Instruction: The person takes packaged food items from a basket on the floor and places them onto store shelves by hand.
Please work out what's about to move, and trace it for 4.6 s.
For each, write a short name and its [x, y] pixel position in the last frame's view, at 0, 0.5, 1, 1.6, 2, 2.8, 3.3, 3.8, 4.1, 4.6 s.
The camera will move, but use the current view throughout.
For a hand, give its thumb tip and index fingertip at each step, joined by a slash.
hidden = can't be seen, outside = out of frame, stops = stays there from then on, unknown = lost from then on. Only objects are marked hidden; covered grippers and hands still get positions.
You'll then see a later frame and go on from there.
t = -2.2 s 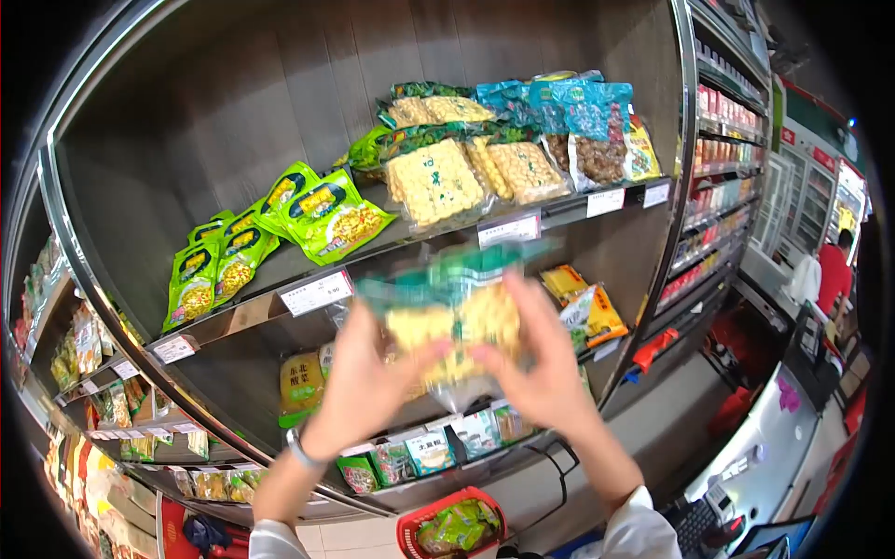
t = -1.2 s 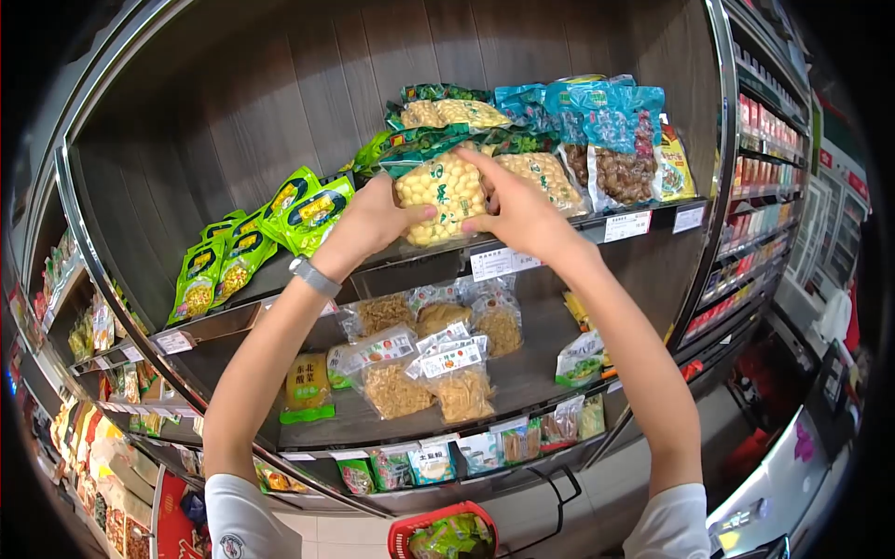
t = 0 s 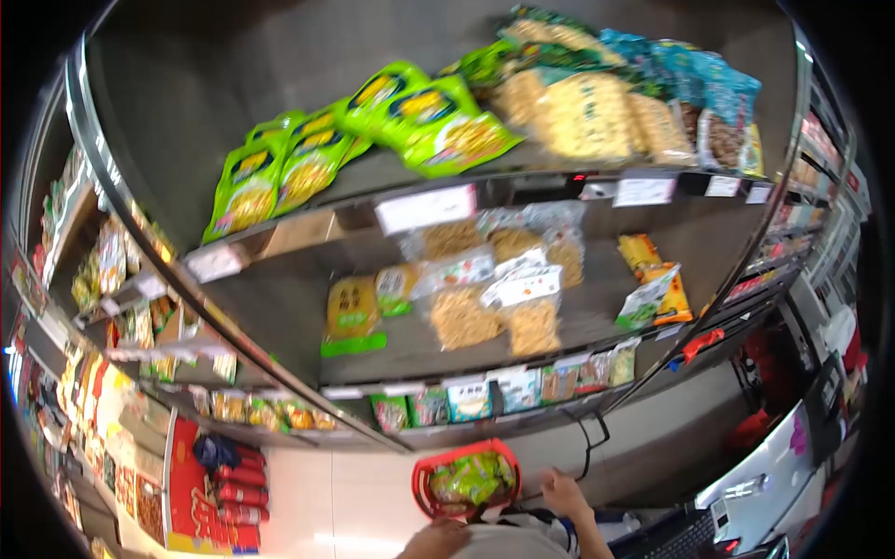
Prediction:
bright green pickled vegetable pouch: [473, 478] [473, 478] [473, 478] [469, 480] [458, 475] [313, 532] outside outside outside [305, 549]
left hand: [463, 542]/[469, 529] outside outside outside outside [325, 558]/[311, 544] outside/[310, 557] outside/[269, 550] outside/[278, 554] outside/[257, 547]
right hand: [543, 486]/[544, 479] [455, 554]/[463, 545] [472, 520]/[475, 521] [468, 492]/[471, 469] [455, 481]/[459, 482] [341, 550]/[341, 536] [320, 551]/[327, 540] outside/[295, 556] outside outside

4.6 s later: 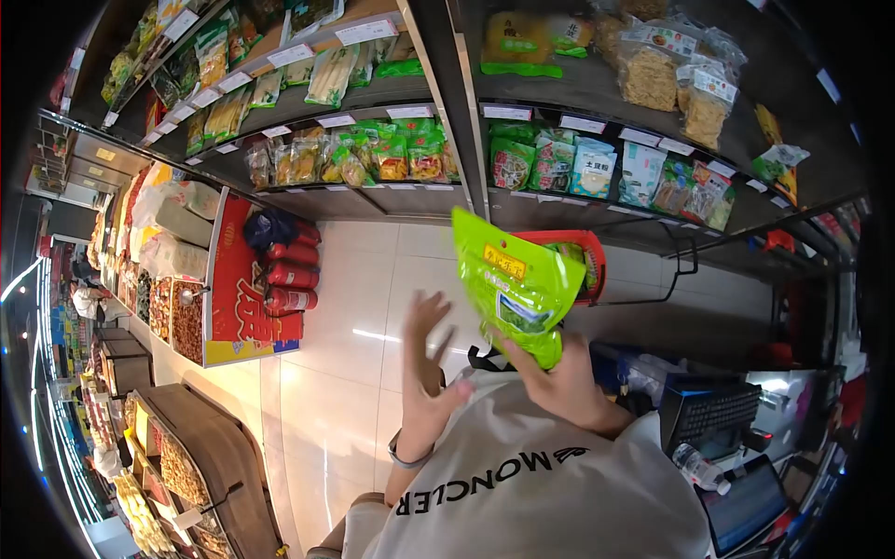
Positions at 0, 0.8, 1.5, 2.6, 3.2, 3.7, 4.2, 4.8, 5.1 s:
bright green pickled vegetable pouch: [515, 286] [594, 252] hidden hidden hidden hidden hidden hidden hidden
bright green pickled vegetable pouch: [575, 259] [575, 259] [575, 259] [575, 259] [575, 259] [577, 266] [488, 264] [509, 250] [527, 221]
left hand: [476, 372]/[418, 299] [573, 276]/[560, 249] unknown
right hand: [505, 357]/[504, 319] [617, 293]/[654, 245] unknown

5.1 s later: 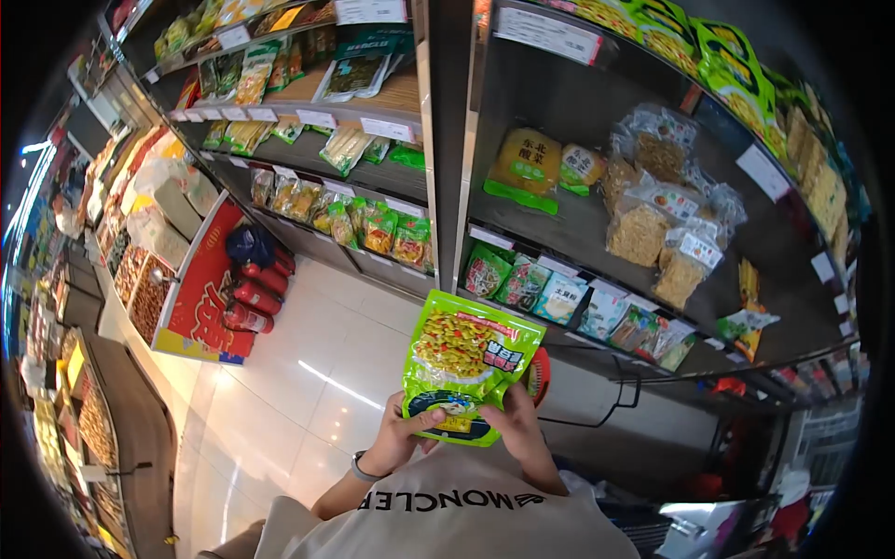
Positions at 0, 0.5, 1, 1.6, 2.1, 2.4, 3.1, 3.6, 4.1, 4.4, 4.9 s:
bright green pickled vegetable pouch: [464, 368] [437, 360] [451, 439] [530, 411] [629, 385] [684, 347] [755, 298] [810, 183] [736, 65] [737, 73] [735, 92]
left hand: [440, 409]/[446, 404] [409, 398]/[407, 384] [446, 437]/[439, 425] [512, 424]/[511, 382] [602, 409]/[601, 337] [697, 447]/[690, 341] [753, 288]/[747, 279] [799, 182]/[787, 158] [719, 67]/[702, 49] [720, 78]/[706, 49] [546, 360]/[553, 340]
right hand: [487, 405]/[485, 371] [521, 397]/[527, 370] [479, 447]/[484, 421] [551, 437]/[552, 417] [638, 435]/[629, 395] [647, 467]/[710, 393] [769, 323]/[743, 258] [830, 206]/[839, 174] [741, 98]/[769, 91] [737, 112]/[768, 79] [547, 349]/[543, 331]

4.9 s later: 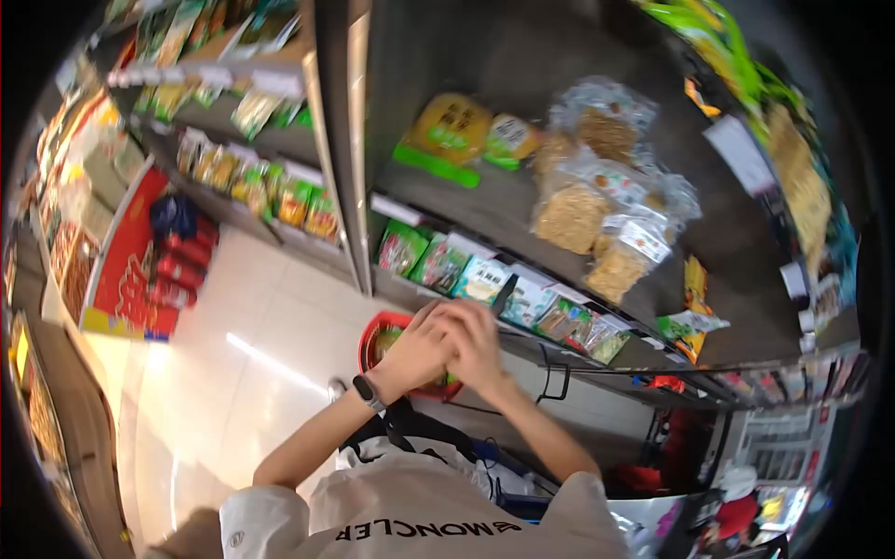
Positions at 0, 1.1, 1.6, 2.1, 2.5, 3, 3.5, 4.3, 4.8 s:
yellow pickled cabbage pack with white label: hidden [431, 366] [381, 354] [373, 367] [458, 400] [464, 388] [455, 369] [463, 360] [451, 366]
left hand: [446, 355]/[455, 333] [341, 432]/[323, 416] [328, 392]/[333, 390] [347, 377]/[353, 359] [445, 404]/[446, 375] [481, 390]/[467, 348] [460, 376]/[448, 321] [470, 402]/[452, 326] [444, 354]/[454, 343]
right hand: [445, 343]/[438, 324] [413, 371]/[425, 364] [368, 354]/[369, 355] [392, 415]/[382, 379] [491, 416]/[510, 393] [503, 374]/[488, 348] [500, 361]/[461, 346] [464, 413]/[474, 374] [505, 405]/[540, 370]

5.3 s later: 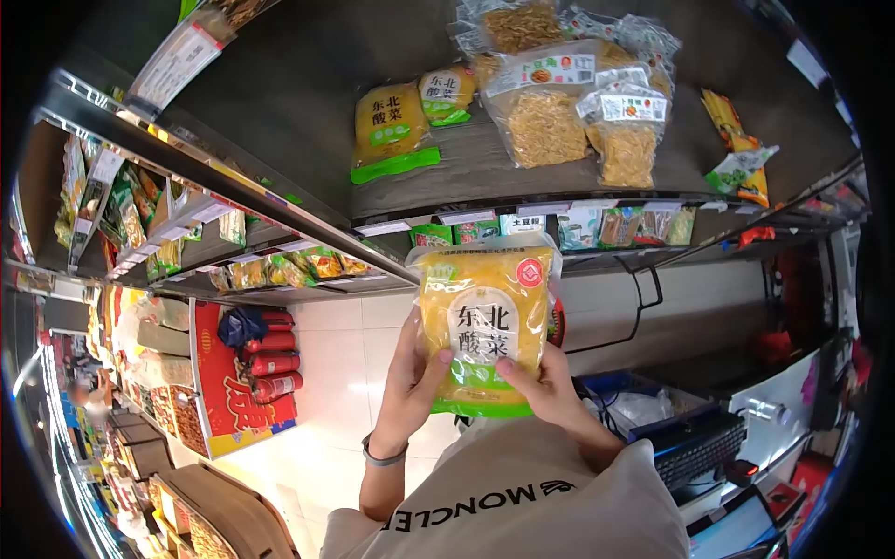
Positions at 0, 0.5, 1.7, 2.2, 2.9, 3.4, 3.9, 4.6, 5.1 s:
yellow pickled cabbage pack with white label: [484, 328] [436, 266] [403, 130] [448, 110] [454, 116] stops
brownish pickled cabbage pack with green edge: hidden hidden hidden hidden [509, 326] [509, 326] [509, 326] [501, 329] [397, 364]
left hand: [449, 351]/[430, 303] [387, 276]/[374, 246] [397, 185]/[389, 156] [458, 156]/[455, 126] [461, 303]/[467, 289] [488, 432]/[462, 420] [459, 414]/[442, 408] [465, 417]/[452, 411] [381, 414]/[383, 397]
right hand: [497, 369]/[490, 351] [435, 284]/[436, 263] [411, 146]/[420, 125] [441, 170]/[438, 134] [506, 369]/[494, 361] [506, 370]/[498, 375] [507, 339]/[519, 328] [497, 338]/[503, 329] [399, 395]/[401, 378]

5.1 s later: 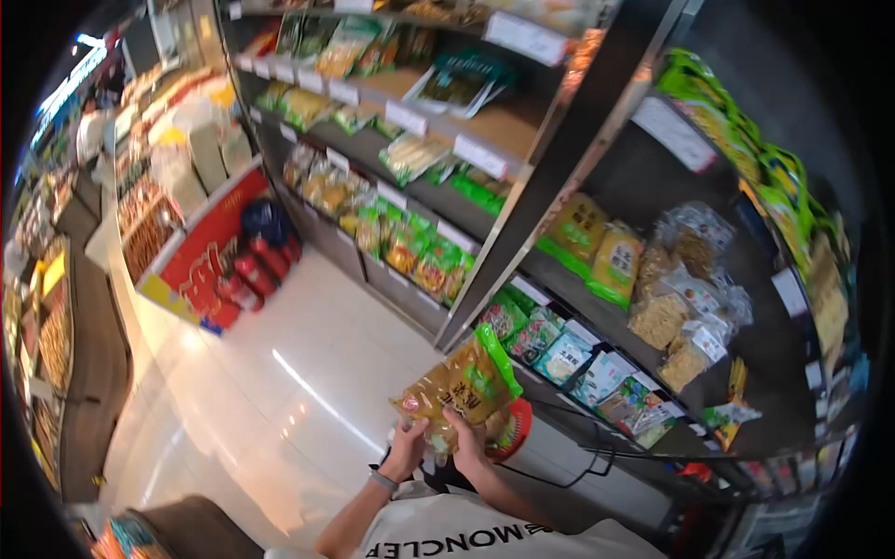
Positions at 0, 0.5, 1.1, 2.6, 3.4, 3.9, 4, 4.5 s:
brownish pickled cabbage pack with green edge: [459, 390] [402, 440] [398, 434] [393, 472] [407, 477] [412, 479] stops
left hand: [423, 420]/[425, 406] [337, 458]/[336, 411] [268, 399]/[350, 395] [342, 468]/[368, 450] [357, 481]/[386, 457] [363, 485]/[392, 460] stops
right hand: [446, 414]/[451, 402] [522, 419]/[515, 398] [432, 487]/[419, 442] [621, 535]/[651, 513] [592, 534]/[615, 512] [608, 535]/[627, 518] [611, 536]/[629, 519] [611, 543]/[627, 531]

